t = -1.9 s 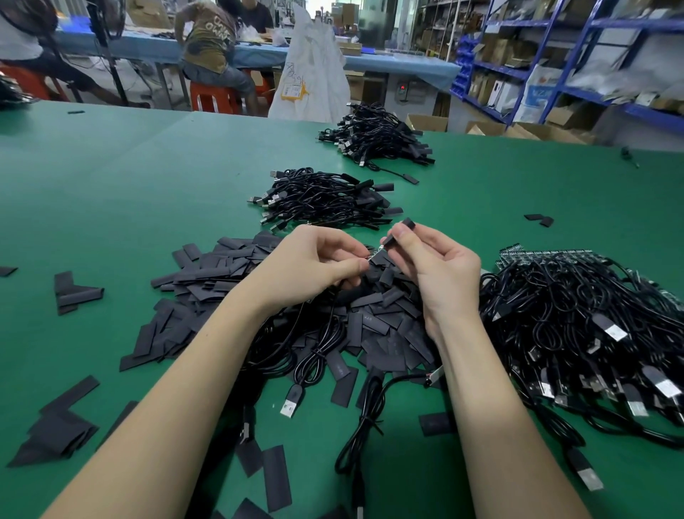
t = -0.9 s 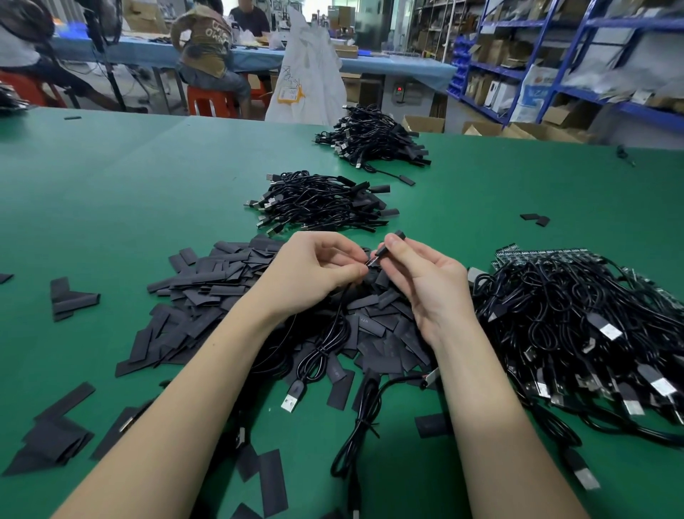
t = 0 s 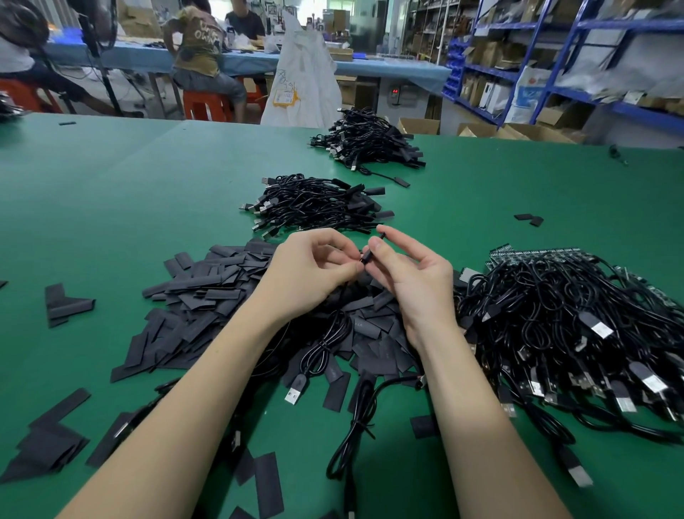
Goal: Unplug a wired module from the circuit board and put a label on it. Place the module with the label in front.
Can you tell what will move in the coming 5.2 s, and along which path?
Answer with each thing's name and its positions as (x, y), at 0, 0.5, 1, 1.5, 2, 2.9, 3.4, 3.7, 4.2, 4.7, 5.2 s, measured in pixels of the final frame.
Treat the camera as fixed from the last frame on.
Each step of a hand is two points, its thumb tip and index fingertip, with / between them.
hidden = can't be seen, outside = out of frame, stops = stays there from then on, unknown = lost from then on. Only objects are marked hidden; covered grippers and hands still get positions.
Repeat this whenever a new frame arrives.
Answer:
black USB cable with module: (325, 342) (329, 340) (321, 320) (329, 210) hidden hidden hidden hidden hidden hidden hidden
flat black label sleeve: (374, 246) (381, 247) (377, 223) (365, 185) hidden hidden hidden hidden hidden hidden hidden
green circuit board with attached cables: (269, 357) (269, 357) (269, 357) (269, 357) (269, 357) (262, 341) (259, 348) (256, 340) stops
black USB cable with module: hidden hidden hidden hidden hidden hidden hidden (291, 337) (298, 319) (296, 323) (294, 326)
left hand: (360, 267)/(357, 261) (364, 266)/(360, 268) (356, 239)/(354, 244) (342, 168)/(345, 166) (323, 208)/(324, 212) (302, 215)/(301, 272) (300, 217)/(301, 268) (313, 220)/(306, 231) (307, 248)/(299, 241) (315, 251)/(310, 245) (322, 255)/(315, 249)
right hand: (370, 241)/(376, 227) (377, 240)/(385, 231) (409, 219)/(406, 220) (410, 230)/(394, 233) (374, 249)/(365, 252) (298, 278)/(307, 269) (293, 279)/(299, 270) (343, 251)/(349, 248) (352, 297)/(351, 290) (358, 311)/(357, 307) (353, 315)/(350, 302)

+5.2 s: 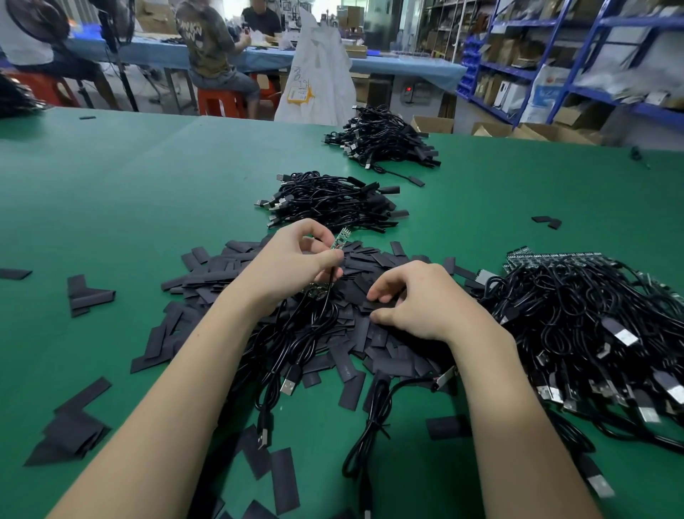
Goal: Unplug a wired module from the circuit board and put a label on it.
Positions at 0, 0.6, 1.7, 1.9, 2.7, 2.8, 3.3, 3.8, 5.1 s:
black USB cable with module: (310, 323) (309, 327) (312, 326) (311, 326) (321, 335) (325, 338) (335, 352) (334, 346) (329, 341)
flat black label sleeve: hidden hidden (379, 299) (385, 295) (403, 262) (409, 256) (423, 254) (400, 267) (414, 236)
left hand: (339, 253)/(332, 247) (342, 258)/(336, 252) (346, 257)/(339, 251) (346, 256)/(339, 252) (371, 267)/(365, 259) (374, 268)/(371, 259) (387, 282)/(381, 270) (385, 266)/(385, 265) (384, 252)/(383, 253)
right hand: (368, 314)/(366, 300) (367, 316)/(365, 297) (370, 308)/(371, 295) (374, 301)/(387, 296) (379, 262)/(391, 258) (387, 255)/(397, 255) (403, 238)/(405, 247) (396, 250)/(395, 255) (415, 235)/(412, 230)

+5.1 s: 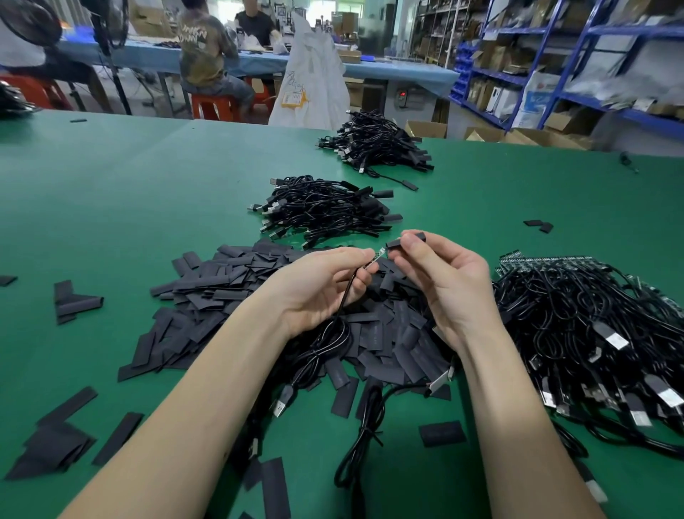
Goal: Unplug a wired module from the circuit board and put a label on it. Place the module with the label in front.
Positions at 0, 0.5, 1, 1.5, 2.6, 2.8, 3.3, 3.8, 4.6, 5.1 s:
black USB cable with module: (321, 347) (309, 350) (311, 351) (312, 350) (327, 328) (327, 328) (326, 329) (326, 331) (330, 338) (332, 333)
flat black label sleeve: (406, 241) (400, 257) (406, 260) (404, 260) (404, 250) (402, 249) (402, 249) (401, 253) (397, 247) (396, 249)
left hand: (376, 257)/(375, 257) (378, 269)/(376, 268) (381, 269)/(377, 268) (377, 268)/(375, 268) (382, 266)/(382, 258) (384, 266)/(378, 258) (385, 268)/(381, 257) (380, 269)/(378, 264) (381, 264)/(377, 261) (381, 270)/(377, 263)
right hand: (407, 240)/(404, 235) (401, 257)/(395, 252) (409, 262)/(398, 255) (403, 263)/(393, 253) (406, 249)/(397, 248) (404, 246)/(397, 246) (404, 248)/(395, 246) (401, 249)/(391, 251) (393, 243)/(396, 231) (394, 243)/(397, 233)

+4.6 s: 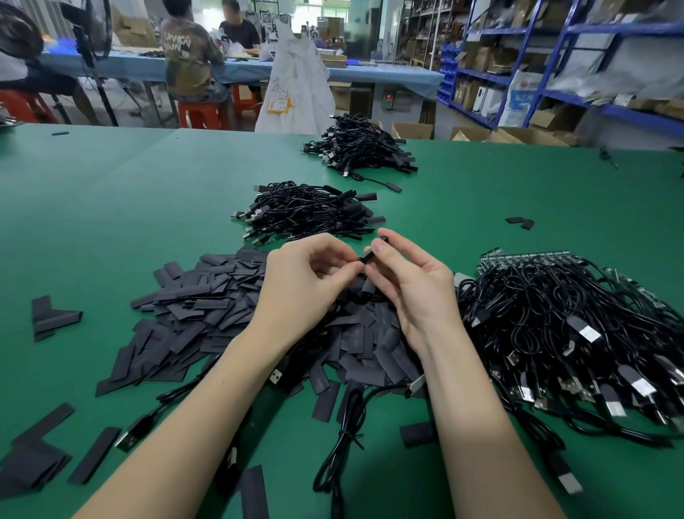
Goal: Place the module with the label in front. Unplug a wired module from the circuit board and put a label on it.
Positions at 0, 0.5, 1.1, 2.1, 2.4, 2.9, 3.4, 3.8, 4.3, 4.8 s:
green circuit board with attached cables: (280, 366) (280, 366) (280, 366) (280, 366) (255, 340) (258, 339) (263, 342) (249, 338) (238, 336) (248, 335)
black USB cable with module: (311, 342) (313, 337) (288, 294) hidden hidden hidden hidden hidden hidden hidden
flat black label sleeve: (375, 249) (375, 251) (363, 215) hidden hidden hidden hidden hidden hidden hidden
left hand: (360, 266)/(355, 264) (360, 272)/(355, 266) (341, 227)/(341, 232) (315, 238)/(312, 249) (309, 268)/(291, 284) (310, 218)/(286, 270) (310, 212)/(304, 267) (331, 239)/(331, 251) (306, 231)/(306, 233) (333, 243)/(331, 247)
right hand: (371, 245)/(374, 233) (372, 246)/(375, 235) (388, 226)/(383, 229) (371, 252)/(359, 254) (321, 275)/(324, 284) (296, 276)/(309, 272) (303, 270)/(309, 268) (335, 251)/(342, 249) (325, 346)/(329, 326) (344, 281)/(351, 278)

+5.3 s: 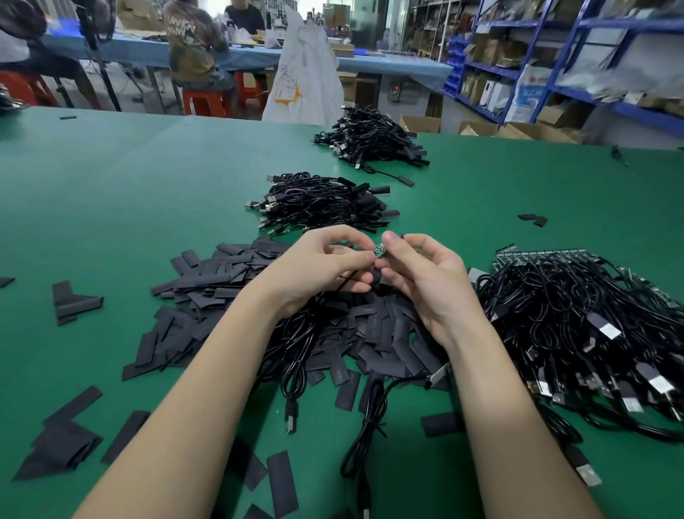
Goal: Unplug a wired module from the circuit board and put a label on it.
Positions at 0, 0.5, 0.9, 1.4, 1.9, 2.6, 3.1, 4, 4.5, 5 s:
flat black label sleeve: (395, 246) (388, 239) (390, 240) (393, 239) (395, 239) (403, 235) (391, 245) (388, 244) stops
left hand: (373, 258)/(374, 254) (371, 259)/(370, 253) (373, 260)/(372, 254) (370, 256)/(369, 251) (367, 255)/(368, 251) (374, 260)/(378, 257) (376, 261)/(368, 257) (371, 262)/(365, 255) (371, 268)/(363, 263) (366, 269)/(363, 265)
right hand: (383, 236)/(394, 243) (381, 246)/(385, 236) (379, 247)/(383, 237) (391, 246)/(387, 234) (391, 247)/(390, 235) (403, 240)/(401, 228) (391, 249)/(386, 234) (388, 248)/(385, 239) (382, 249)/(378, 239) (384, 241)/(392, 215)

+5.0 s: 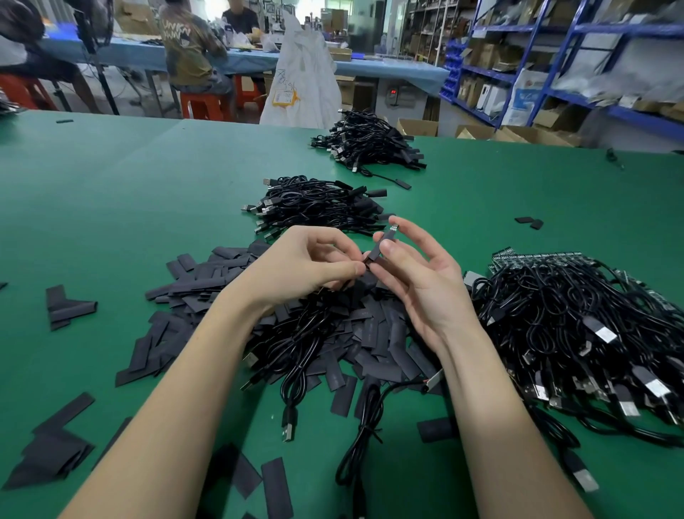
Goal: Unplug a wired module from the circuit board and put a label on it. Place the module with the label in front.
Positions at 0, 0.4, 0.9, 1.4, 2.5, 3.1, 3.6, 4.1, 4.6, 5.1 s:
flat black label sleeve: (382, 244) (384, 244) (384, 243) (381, 244) (384, 246) (383, 243) (384, 238) (385, 242) (371, 233) (375, 239)
left hand: (362, 272)/(359, 268) (364, 272)/(360, 269) (369, 262)/(367, 250) (365, 266)/(364, 257) (366, 266)/(366, 260) (365, 264)/(364, 260) (363, 261)/(362, 256) (363, 262)/(363, 258) (322, 243)/(331, 246) (333, 281)/(327, 285)
right hand: (381, 243)/(389, 217) (383, 243)/(390, 219) (382, 244)/(388, 225) (380, 242)/(386, 222) (387, 243)/(390, 222) (392, 236)/(395, 218) (368, 252)/(364, 246) (376, 239)/(382, 219) (357, 258)/(359, 252) (340, 270)/(332, 269)

